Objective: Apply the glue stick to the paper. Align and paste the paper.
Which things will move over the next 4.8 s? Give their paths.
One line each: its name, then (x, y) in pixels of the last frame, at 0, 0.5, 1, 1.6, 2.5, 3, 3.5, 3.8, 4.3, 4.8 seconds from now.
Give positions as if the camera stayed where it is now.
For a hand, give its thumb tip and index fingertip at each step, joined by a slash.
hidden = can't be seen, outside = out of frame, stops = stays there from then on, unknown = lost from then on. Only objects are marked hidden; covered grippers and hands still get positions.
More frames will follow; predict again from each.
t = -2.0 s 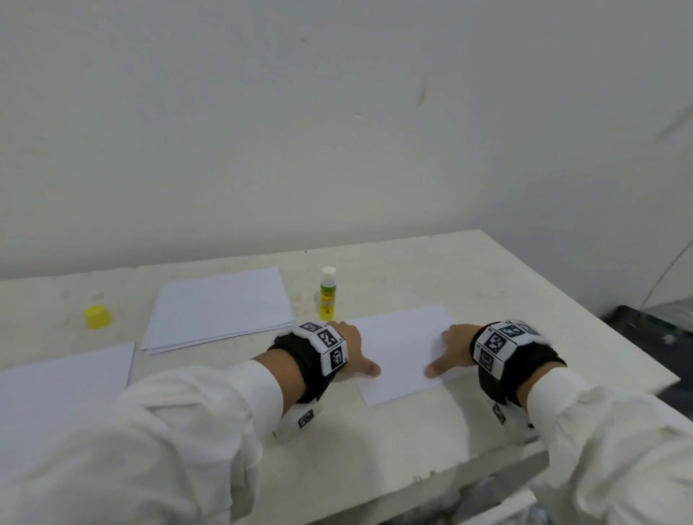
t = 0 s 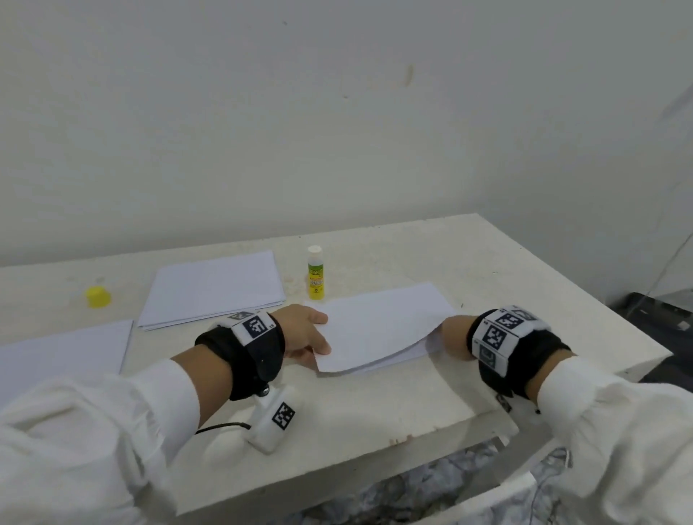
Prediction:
yellow glue stick: (315, 274) (316, 270) (221, 282) (214, 315) (157, 348) (213, 380) (292, 296) (296, 297) (309, 333) (312, 258)
white paper sheet: (381, 327) (271, 367) (244, 373) stops
left hand: (324, 356)/(325, 323) (195, 394)/(211, 353) (188, 408)/(198, 362) (184, 419)/(188, 360) (164, 440)/(181, 349) (162, 437)/(181, 345) (166, 434)/(189, 336) (257, 385)/(258, 316) (286, 376)/(279, 323) (288, 378)/(277, 336)

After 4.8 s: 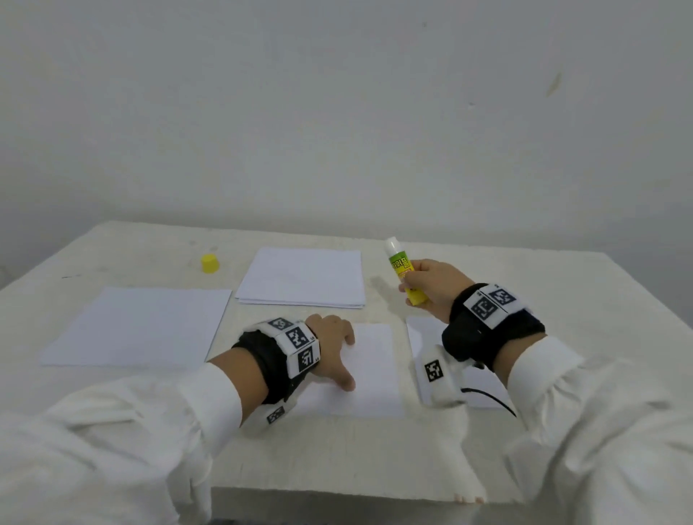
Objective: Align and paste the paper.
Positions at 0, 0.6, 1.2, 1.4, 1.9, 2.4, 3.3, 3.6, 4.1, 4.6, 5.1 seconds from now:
yellow glue stick: (404, 270) (388, 281) stops
white paper sheet: (141, 326) (141, 326) (141, 326) (141, 326) (129, 324) (103, 317) (116, 293) (245, 305) (312, 366) stops
left hand: (356, 385)/(351, 339) (341, 375)/(340, 335) (100, 342)/(110, 303) (100, 348)/(112, 311) (101, 349)/(111, 304) (74, 325)/(41, 331) (79, 308)/(48, 320) (193, 322)/(183, 293) (255, 386)/(263, 370) (251, 392)/(260, 376) (251, 391)/(261, 375)
right hand: (401, 282)/(396, 273) (385, 308)/(409, 290) (178, 329)/(229, 292) (180, 340)/(232, 300) (163, 327)/(192, 314) (150, 341)/(161, 334) (170, 321)/(192, 315) (316, 342)/(321, 338) (380, 395)/(387, 394) (379, 394)/(390, 390) (378, 390)/(392, 389)

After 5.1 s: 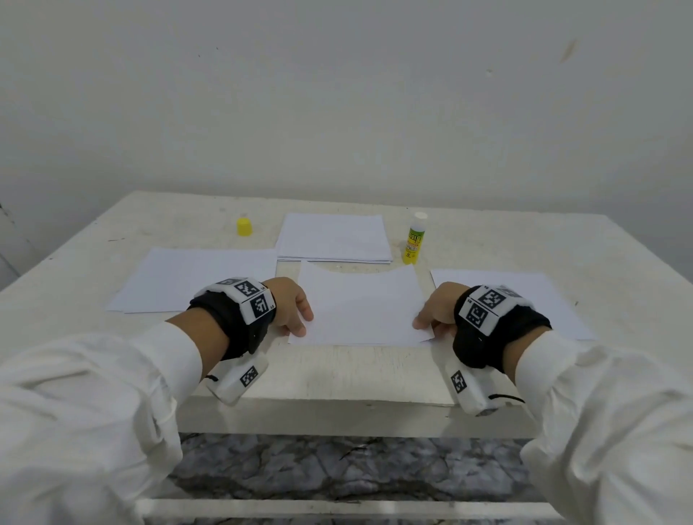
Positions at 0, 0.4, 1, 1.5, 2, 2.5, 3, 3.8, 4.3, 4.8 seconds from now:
left hand: (303, 332)/(310, 319) (301, 333)/(308, 320) (302, 333)/(308, 319) (302, 333)/(308, 320) (304, 330)/(309, 289) (303, 339)/(307, 276) (347, 339)/(331, 277) (317, 342)/(301, 279) (313, 347)/(309, 275) (311, 337)/(313, 261)
right hand: (415, 327)/(428, 326) (420, 332)/(429, 326) (422, 327)/(428, 319) (419, 335)/(429, 327) (420, 333)/(435, 315) (316, 338)/(319, 280) (404, 342)/(407, 278) (430, 341)/(407, 278) (420, 344)/(404, 288) (419, 354)/(396, 276)

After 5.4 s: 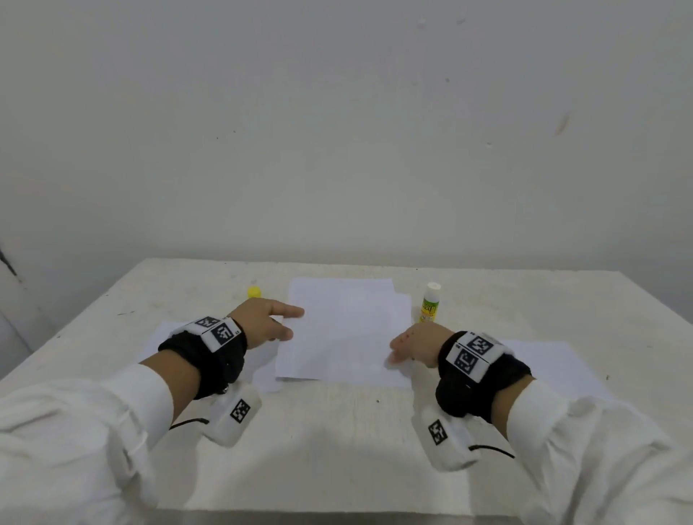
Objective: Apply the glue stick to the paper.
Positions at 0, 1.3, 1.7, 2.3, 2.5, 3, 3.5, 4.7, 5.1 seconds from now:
yellow glue stick: (430, 303) (430, 303) (430, 303) (430, 303) (430, 303) (430, 303) (430, 303) (363, 303) (312, 328)
white paper sheet: (342, 336) (342, 303) stops
white paper sheet: (547, 368) (547, 368) (547, 368) (547, 378) (546, 381) (583, 385) (531, 382) (331, 391) (331, 391)
left hand: (290, 334)/(301, 311) (463, 377)/(450, 355) (502, 398)/(460, 336) (516, 392)/(484, 321) (503, 377)/(485, 338) (490, 387)/(494, 378) (443, 388)/(440, 361) (313, 421)/(316, 368) (312, 417)/(316, 365)
right hand: (395, 355)/(400, 345) (518, 389)/(533, 374) (546, 414)/(571, 409) (541, 414)/(573, 407) (547, 412)/(567, 380) (537, 437)/(512, 403) (576, 424)/(572, 412) (357, 303)/(369, 305) (306, 325)/(320, 324)

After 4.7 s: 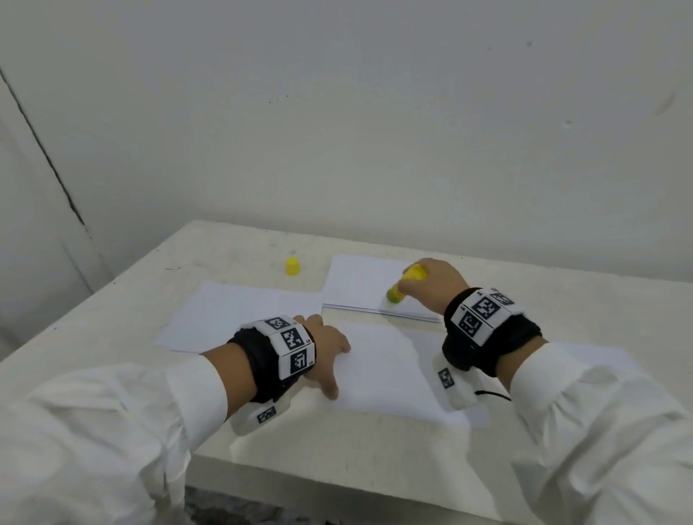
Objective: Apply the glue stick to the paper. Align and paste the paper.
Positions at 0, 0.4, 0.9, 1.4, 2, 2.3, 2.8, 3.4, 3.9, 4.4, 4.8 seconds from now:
yellow glue stick: (405, 285) (349, 304) (452, 318) (361, 313) (345, 359) (389, 374) (488, 348) (469, 319) (499, 383) (485, 286) (485, 299)
left hand: (340, 397)/(347, 345) (340, 393)/(348, 343) (338, 397)/(345, 336) (337, 406)/(342, 321) (332, 399)/(347, 324) (332, 401)/(343, 324) (332, 405)/(346, 334) (436, 402)/(431, 342) (437, 401)/(433, 340) (437, 404)/(434, 345) (437, 402)/(432, 347)
right hand: (399, 285)/(410, 289) (343, 300)/(357, 302) (447, 314)/(465, 315) (355, 307)/(375, 316) (340, 358)/(362, 361) (379, 371)/(401, 375) (474, 343)/(494, 352) (454, 314)/(476, 320) (482, 378)/(506, 386) (473, 299)/(481, 286) (476, 310)/(487, 299)

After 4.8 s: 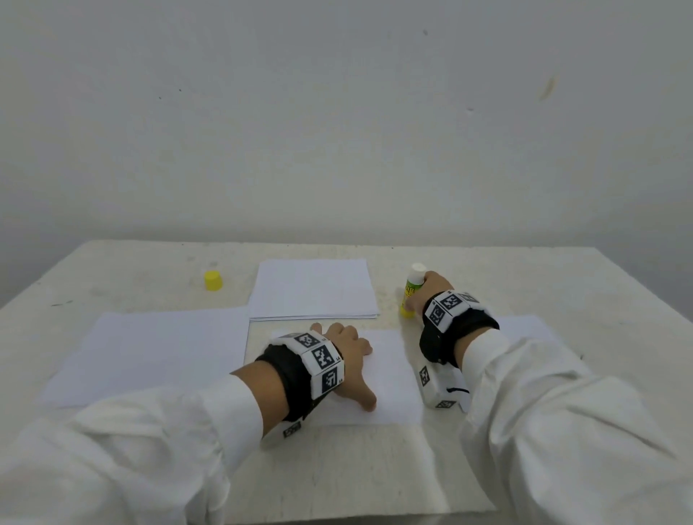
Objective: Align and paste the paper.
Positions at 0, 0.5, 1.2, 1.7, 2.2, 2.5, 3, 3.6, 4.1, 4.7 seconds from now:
white paper sheet: (152, 352) (152, 352) (152, 352) (152, 352) (152, 352) (152, 352) (145, 353) (150, 353) (126, 372) (140, 349)
left hand: (376, 402)/(368, 345) (350, 366)/(353, 341) (129, 378)/(113, 338) (128, 382)/(111, 350) (130, 381)/(108, 353) (130, 380)/(109, 352) (130, 380)/(108, 353) (133, 377)/(111, 351) (96, 367)/(58, 314) (98, 356)/(74, 367)
right hand: (406, 300)/(416, 287) (379, 331)/(392, 333) (215, 360)/(251, 321) (218, 350)/(254, 308) (224, 338)/(249, 305) (216, 309)/(242, 301) (232, 295)/(230, 306) (202, 327)/(223, 327) (204, 375)/(189, 375) (212, 347)/(228, 340)

